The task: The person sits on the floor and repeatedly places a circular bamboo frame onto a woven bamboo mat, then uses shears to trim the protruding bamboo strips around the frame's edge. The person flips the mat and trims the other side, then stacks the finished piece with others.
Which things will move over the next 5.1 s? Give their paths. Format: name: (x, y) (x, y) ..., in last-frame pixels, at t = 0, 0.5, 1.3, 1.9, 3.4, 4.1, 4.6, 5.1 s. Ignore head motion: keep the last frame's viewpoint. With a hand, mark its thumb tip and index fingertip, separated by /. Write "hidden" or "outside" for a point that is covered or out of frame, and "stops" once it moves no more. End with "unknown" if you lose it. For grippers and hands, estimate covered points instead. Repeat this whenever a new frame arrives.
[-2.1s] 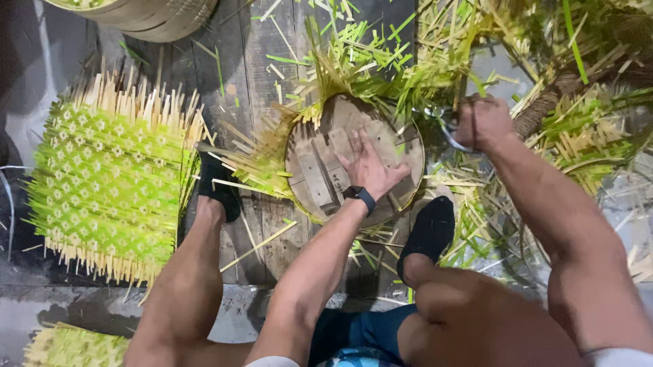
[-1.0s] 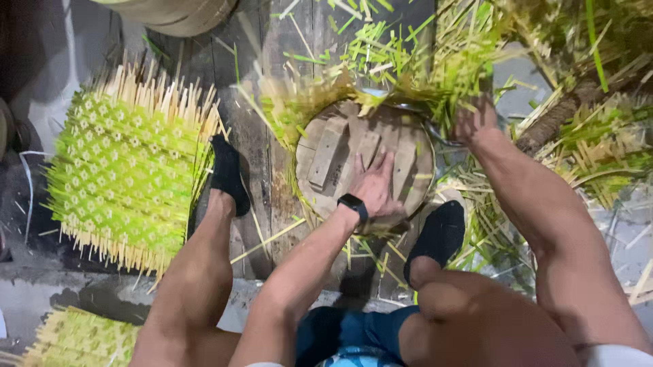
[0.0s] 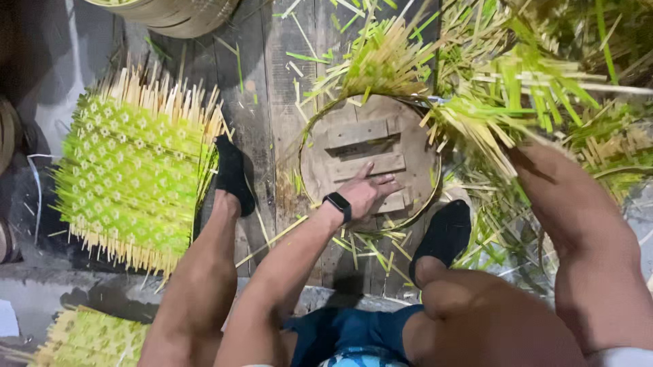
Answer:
metal shears with grey handles: (431, 100) (417, 100) (413, 104) (419, 108) hidden (482, 111) stops
bunch of bamboo weave offcuts: (480, 97) (488, 90) (497, 113) (497, 123) (619, 35) outside stops
left hand: (367, 215)/(397, 188) (379, 181)/(357, 160) (411, 137)/(346, 125) (416, 150)/(355, 124) (416, 194)/(386, 133) (383, 104)/(375, 93) (379, 94)/(367, 88) (329, 113)/(320, 110)
right hand: (458, 99)/(464, 91) (468, 99)/(476, 91) (455, 107)/(466, 97) (459, 115)/(473, 106) (468, 121)/(487, 114) (447, 140)/(456, 126) (419, 133)/(428, 136) (427, 164)/(436, 161)

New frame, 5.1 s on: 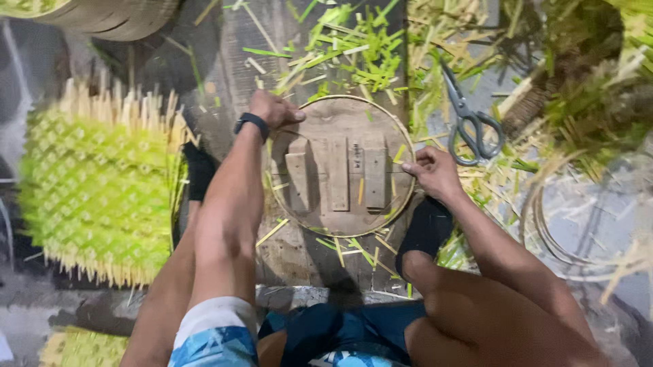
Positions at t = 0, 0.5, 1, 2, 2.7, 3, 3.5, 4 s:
round wooden mold disc with cleats: (342, 166) (344, 165) (341, 159) (348, 156) (340, 112) (337, 111) (323, 134) (379, 180)
round woven bamboo tray: (342, 166) (347, 164) (345, 159) (356, 154) (345, 107) (341, 108) (296, 95) (363, 90)
left hand: (304, 115)/(294, 111) (285, 90)/(283, 90) (289, 128)/(281, 128) (296, 146)/(291, 152) (334, 177)/(337, 180) (330, 176)/(332, 178) (296, 170)/(273, 168) (326, 143)/(312, 107)
right hand: (406, 166)/(414, 163) (410, 166)/(417, 165) (408, 168)/(417, 165) (417, 177)/(423, 172) (406, 139)/(414, 140) (404, 137)/(414, 134) (341, 134)/(354, 112) (385, 146)/(386, 132)

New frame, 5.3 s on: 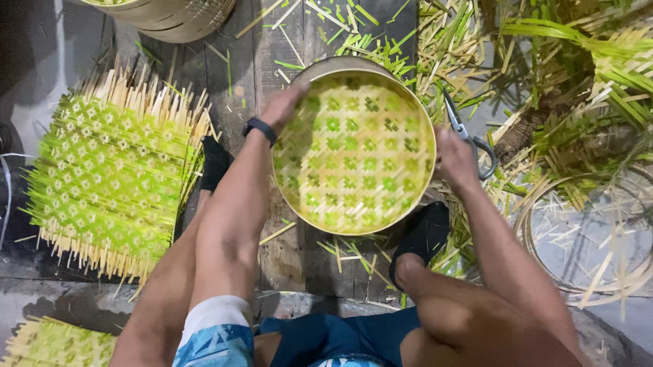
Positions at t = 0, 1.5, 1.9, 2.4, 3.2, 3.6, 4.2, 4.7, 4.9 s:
round wooden mold disc with cleats: (342, 64) (342, 64) (342, 64) (342, 64) (342, 64) (342, 64) (297, 154) (317, 151) (328, 146)
round woven bamboo tray: (353, 152) (369, 161) (362, 145) (313, 47) outside outside hidden hidden hidden
square green woven bamboo mat: (114, 173) (114, 173) (114, 173) (114, 173) (114, 173) (114, 173) (105, 186) (93, 195) (97, 192)
left hand: (306, 84)/(304, 95) (294, 135)/(295, 130) (333, 190)/(328, 161) (273, 143)/(286, 130) (152, 2)/outside (152, 43)/(123, 5) (185, 215)/(147, 187) (177, 214)/(136, 198) (178, 216)/(148, 207)
right hand: (442, 126)/(430, 140) (403, 53)/(401, 52) (497, 96)/(496, 97) (422, 211)/(425, 208) (423, 221)/(423, 214) (422, 206)/(427, 202) (407, 180)/(392, 194) stops

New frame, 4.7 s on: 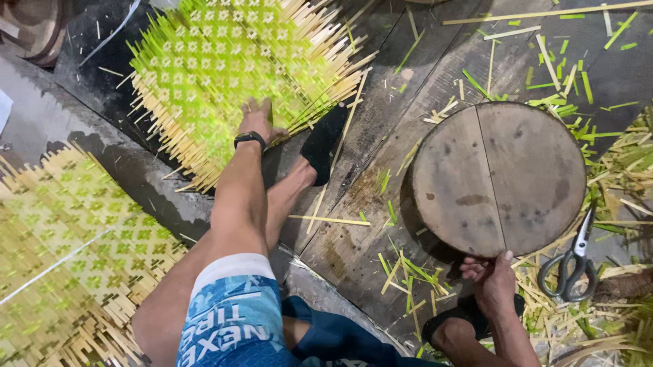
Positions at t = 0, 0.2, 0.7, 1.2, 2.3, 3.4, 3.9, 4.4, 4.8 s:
square green woven bamboo mat: (240, 69) (243, 70) (249, 65) (181, 8) (504, 175) (487, 147) (494, 151) (495, 181) (495, 181)
left hand: (286, 134)/(264, 96) (283, 136)/(266, 111) (268, 128)/(263, 112) (246, 34)/outside (429, 182)/(415, 138) (420, 218)/(464, 181) (415, 213)/(455, 176) (553, 177)/(547, 164) (524, 127)/(530, 160)
right hand: (510, 252)/(478, 251) (510, 252)/(480, 250) (509, 251)/(480, 253) (567, 266)/(533, 257) (514, 235)/(560, 236) (569, 306)/(588, 316) (562, 361)/(556, 361) outside outside

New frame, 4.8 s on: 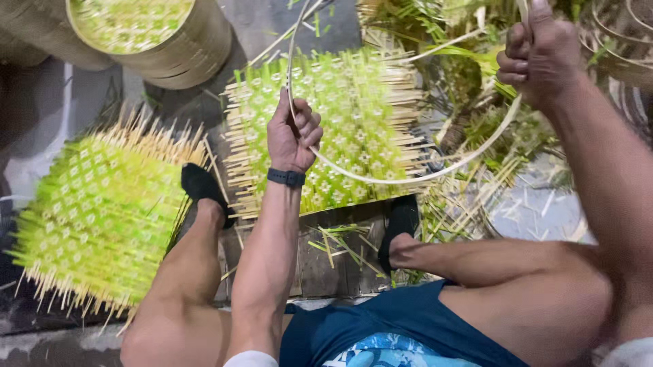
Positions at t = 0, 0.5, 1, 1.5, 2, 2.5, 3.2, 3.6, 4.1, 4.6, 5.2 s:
thin bamboo hoop: (408, 71) (393, 149) (421, 151) (421, 154) (411, 184) (410, 138) (389, 130) (367, 95) (297, 96) (338, 159) (326, 124)
left hand: (279, 92)/(298, 106) (305, 100)/(326, 117) (311, 113)/(320, 142) (310, 116)/(332, 135) (309, 85)/(328, 139) (317, 86)/(327, 117) (281, 104)/(292, 137) (249, 108)/(264, 135) (201, 109)/(224, 115) (245, 130)/(262, 139) (229, 127)/(244, 130)
right hand: outside/(524, 39) (384, 85)/(422, 83) (360, 84)/(411, 82) (355, 106)/(396, 87) (336, 124)/(359, 121) (376, 80)/(422, 78) (377, 36)/(409, 61) (427, 11)/(426, 35) (390, 87)/(393, 73) (384, 82)/(376, 71) (386, 70)/(372, 69)

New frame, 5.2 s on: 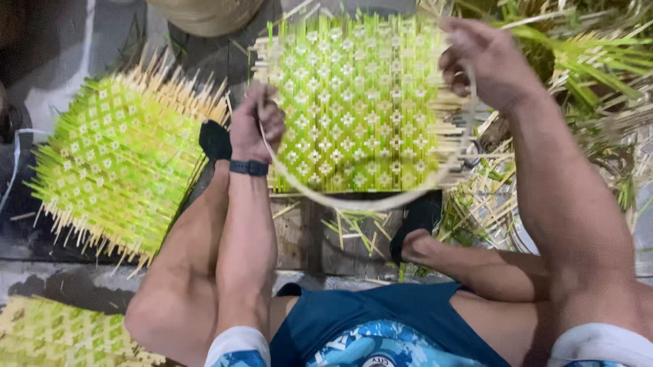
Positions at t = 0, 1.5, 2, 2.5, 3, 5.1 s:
thin bamboo hoop: (365, 97) (364, 72) (363, 92) (366, 100) (366, 96) (370, 81)
left hand: (254, 87)/(271, 93) (255, 97)/(267, 108) (290, 104)/(285, 103) (295, 104)/(289, 102) (297, 102)/(293, 100) (353, 17)/(353, 18)
right hand: (452, 40)/(433, 35) (459, 49)/(455, 26) (437, 81)/(435, 53) (439, 95)/(441, 87) (433, 99)/(435, 94) (342, 134)/(340, 114)

